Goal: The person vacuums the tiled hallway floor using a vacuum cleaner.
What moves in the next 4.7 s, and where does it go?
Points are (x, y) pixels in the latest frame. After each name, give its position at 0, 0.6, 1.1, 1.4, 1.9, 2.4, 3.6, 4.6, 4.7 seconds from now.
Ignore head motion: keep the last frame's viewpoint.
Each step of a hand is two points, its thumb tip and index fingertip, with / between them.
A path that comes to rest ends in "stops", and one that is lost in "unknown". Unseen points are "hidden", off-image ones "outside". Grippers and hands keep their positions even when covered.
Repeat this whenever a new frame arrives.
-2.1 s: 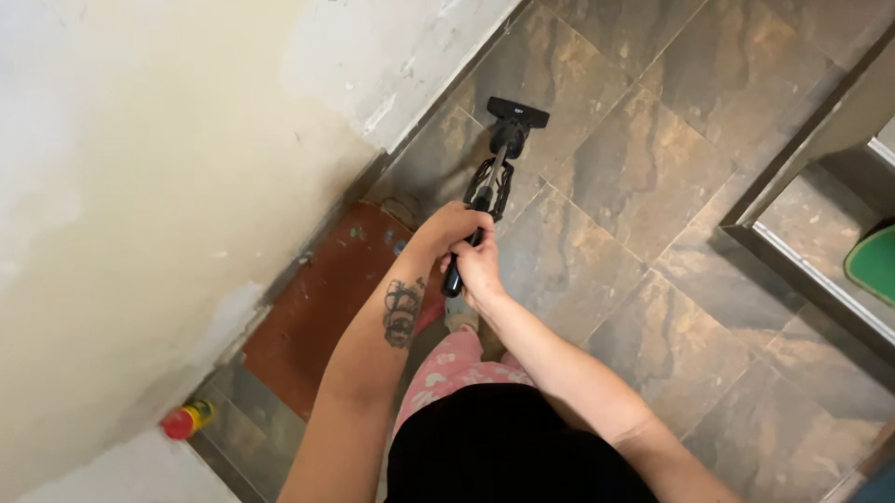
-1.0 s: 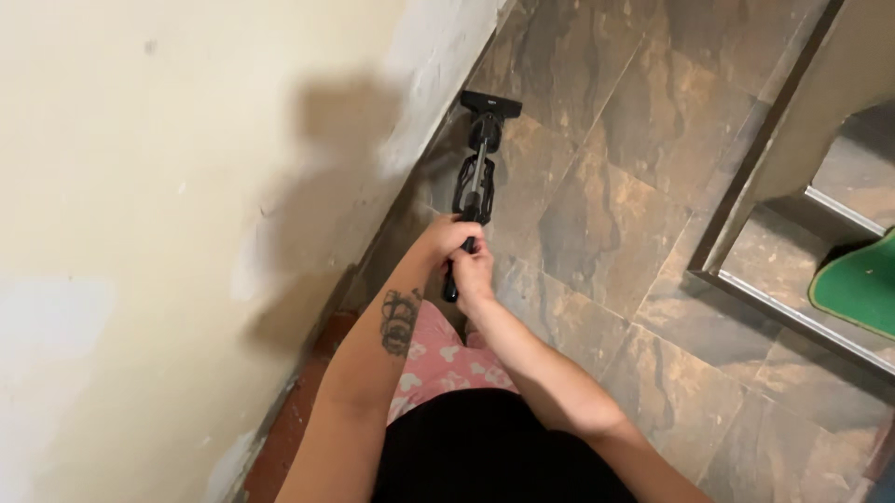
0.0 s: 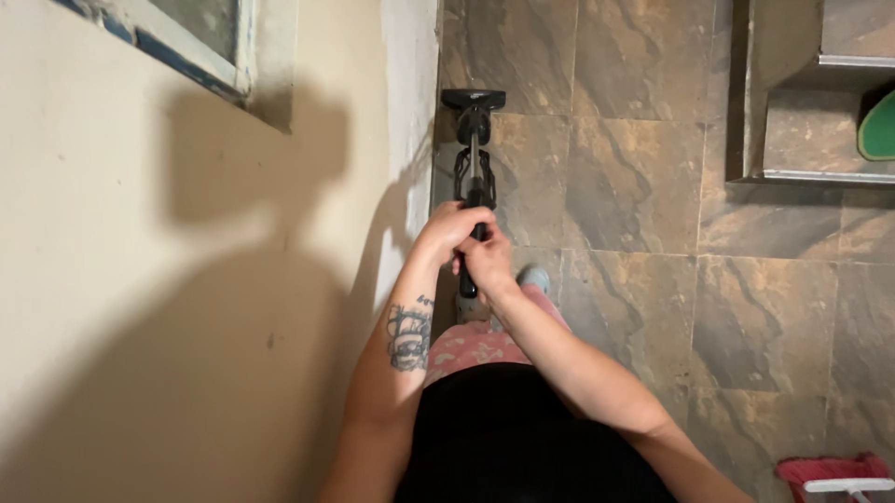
black stick vacuum cleaner: (474, 162) (490, 53) (506, 7) (505, 43) (503, 65) outside outside outside outside
left hand: (487, 212)/(487, 225) (496, 106)/(495, 117) (516, 66)/(516, 72) (517, 95)/(515, 101) (517, 115)/(515, 117) (529, 14)/(526, 16) (601, 34)/(598, 33) outside outside
right hand: (456, 237)/(463, 226) (466, 128)/(471, 118) (489, 92)/(493, 83) (486, 123)/(490, 112) (487, 143)/(492, 130) (500, 52)/(504, 40) (568, 52)/(575, 44) outside outside

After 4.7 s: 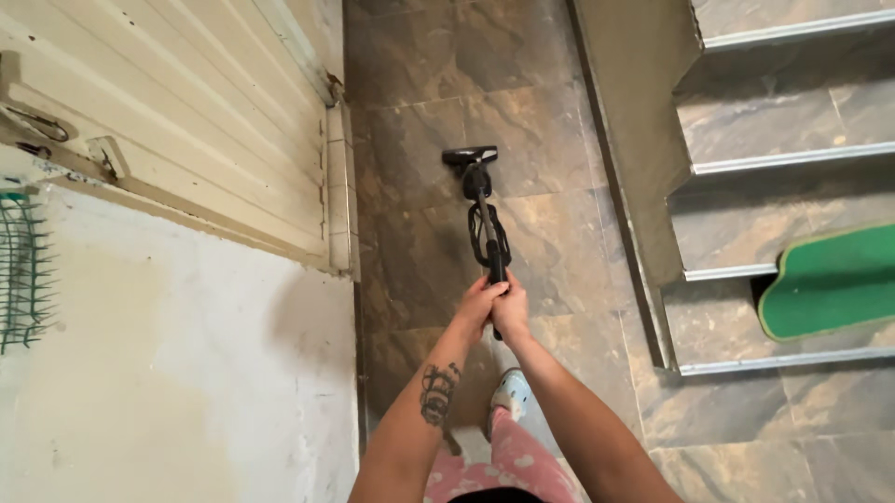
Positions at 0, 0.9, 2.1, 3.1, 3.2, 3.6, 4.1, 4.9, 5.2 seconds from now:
black stick vacuum cleaner: (485, 221) (527, 286) (635, 199) (668, 242) (672, 223) (691, 156) (681, 88) outside (651, 12)
left hand: (501, 284)/(504, 278) (559, 364)/(559, 363) (660, 276)/(647, 254) (722, 322)/(717, 303) (722, 305)/(716, 285) (738, 227)/(726, 210) (725, 151)/(711, 138) (667, 54)/(659, 48) (693, 68)/(683, 61)
right hand: (492, 287)/(493, 270) (548, 370)/(551, 339) (663, 273)/(665, 247) (713, 330)/(710, 298) (714, 308)/(712, 277) (736, 226)/(728, 202) (721, 151)/(715, 130) (663, 48)/(661, 36) (688, 62)/(686, 46)

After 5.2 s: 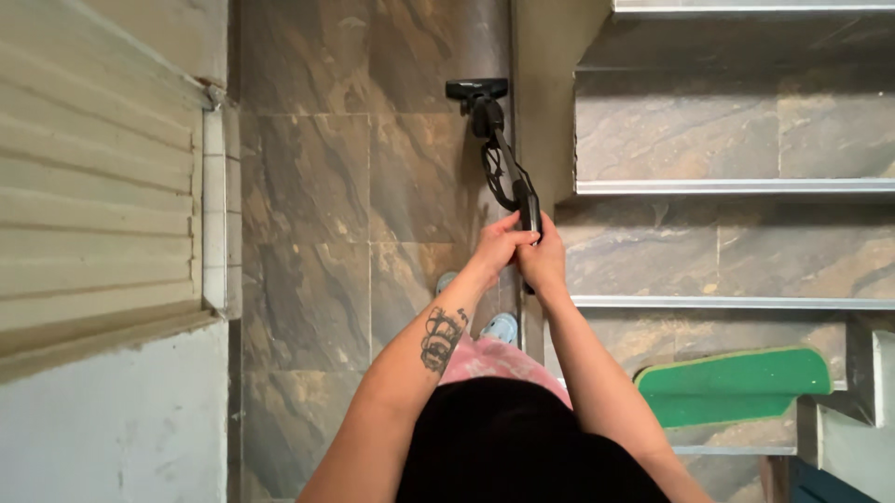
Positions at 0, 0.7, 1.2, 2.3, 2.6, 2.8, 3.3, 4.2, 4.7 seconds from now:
black stick vacuum cleaner: (501, 154) (517, 152) (494, 47) (516, 67) (511, 105) (495, 98) outside (388, 1) (401, 64)
left hand: (533, 235)/(534, 212) (551, 226)/(550, 205) (530, 121)/(532, 119) (572, 119)/(570, 141) (581, 148)/(582, 168) (564, 136)/(566, 154) (500, 40)/(501, 57) (464, 33)/(468, 49) (474, 61)/(482, 76)
right hand: (525, 233)/(530, 208) (543, 228)/(547, 202) (519, 124)/(528, 107) (549, 149)/(554, 141) (565, 184)/(563, 170) (551, 172)/(549, 161) (480, 68)/(481, 60) (453, 63)/(452, 56) (472, 93)/(464, 88)

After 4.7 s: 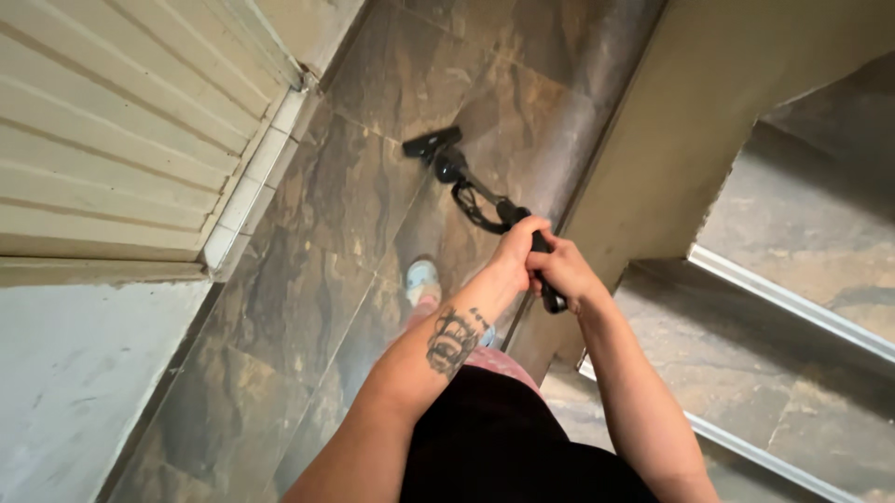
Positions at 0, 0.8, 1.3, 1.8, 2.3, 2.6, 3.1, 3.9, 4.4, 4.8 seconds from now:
black stick vacuum cleaner: (478, 194) (396, 94) (376, 43) (375, 43) (326, 62) (265, 60) (209, 37) outside outside outside
left hand: (544, 219)/(544, 235) (462, 144)/(459, 159) (424, 104)/(423, 117) (426, 102)/(426, 118) (388, 114)/(388, 128) (327, 116)/(326, 131) (261, 94)/(256, 109) outside/(263, 10) outside outside/(249, 4)
right hand: (526, 260)/(522, 248) (427, 168)/(429, 164) (393, 126)/(396, 120) (397, 124)/(399, 118) (348, 132)/(350, 125) (278, 135)/(284, 129) (190, 98)/(201, 93) outside outside outside

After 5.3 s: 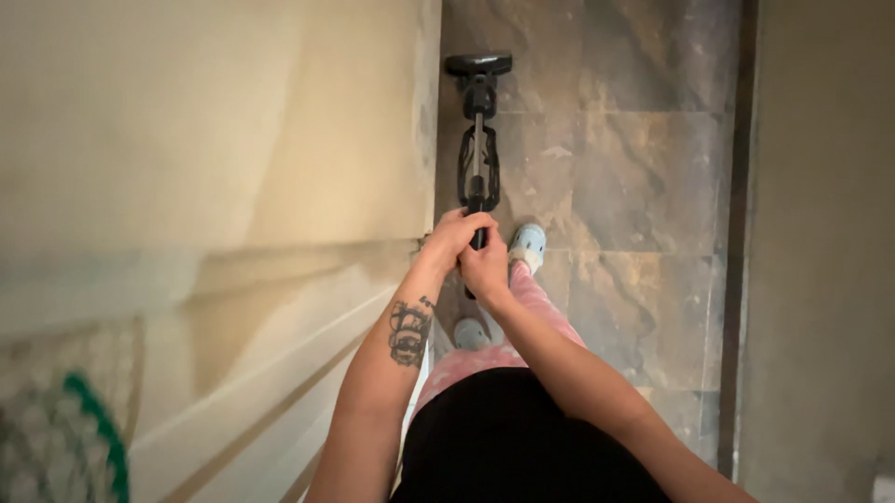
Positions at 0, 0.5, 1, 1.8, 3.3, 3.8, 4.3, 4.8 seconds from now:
black stick vacuum cleaner: (478, 147) (497, 34) outside outside outside outside (712, 16) outside
left hand: (488, 219)/(489, 225) (505, 116)/(509, 121) (506, 48)/(507, 54) (517, 40)/(517, 49) outside (663, 39)/(665, 44) (728, 83)/(727, 89) (740, 14)/(738, 19)
right hand: (458, 236)/(467, 227) (481, 136)/(491, 127) (479, 66)/(490, 58) (490, 58)/(500, 53) outside (642, 47)/(651, 37) (712, 98)/(718, 88) (717, 30)/(726, 18)

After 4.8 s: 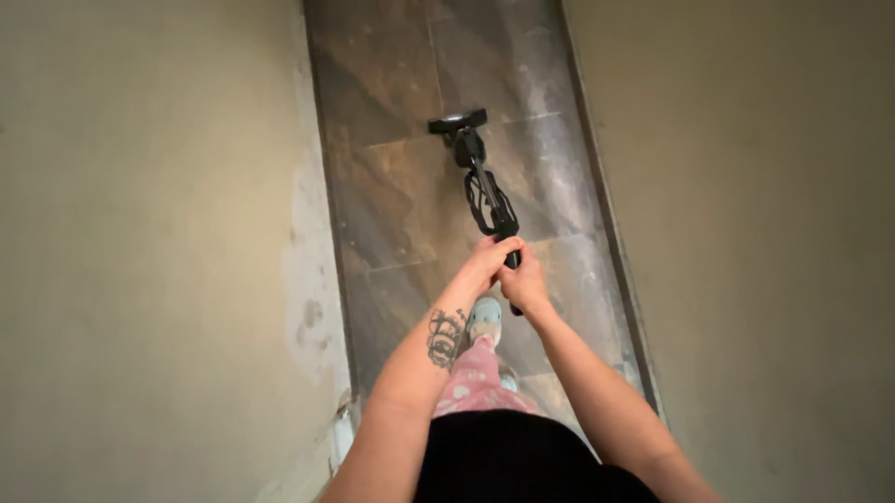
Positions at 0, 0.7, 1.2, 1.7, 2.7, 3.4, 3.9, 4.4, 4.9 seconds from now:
black stick vacuum cleaner: (482, 189) (512, 137) (596, 182) (649, 203) (621, 31) outside outside outside outside
left hand: (518, 242)/(520, 243) (541, 197)/(544, 200) (625, 230)/(625, 235) (684, 241)/(684, 248) (684, 82)/(680, 93) outside/(661, 3) outside/(652, 9) (608, 4)/(606, 23) outside
right hand: (498, 264)/(507, 248) (518, 214)/(532, 201) (606, 252)/(615, 235) (668, 264)/(673, 252) (664, 106)/(666, 101) (653, 5)/(653, 1) (644, 17)/(642, 11) (600, 23)/(598, 18) outside

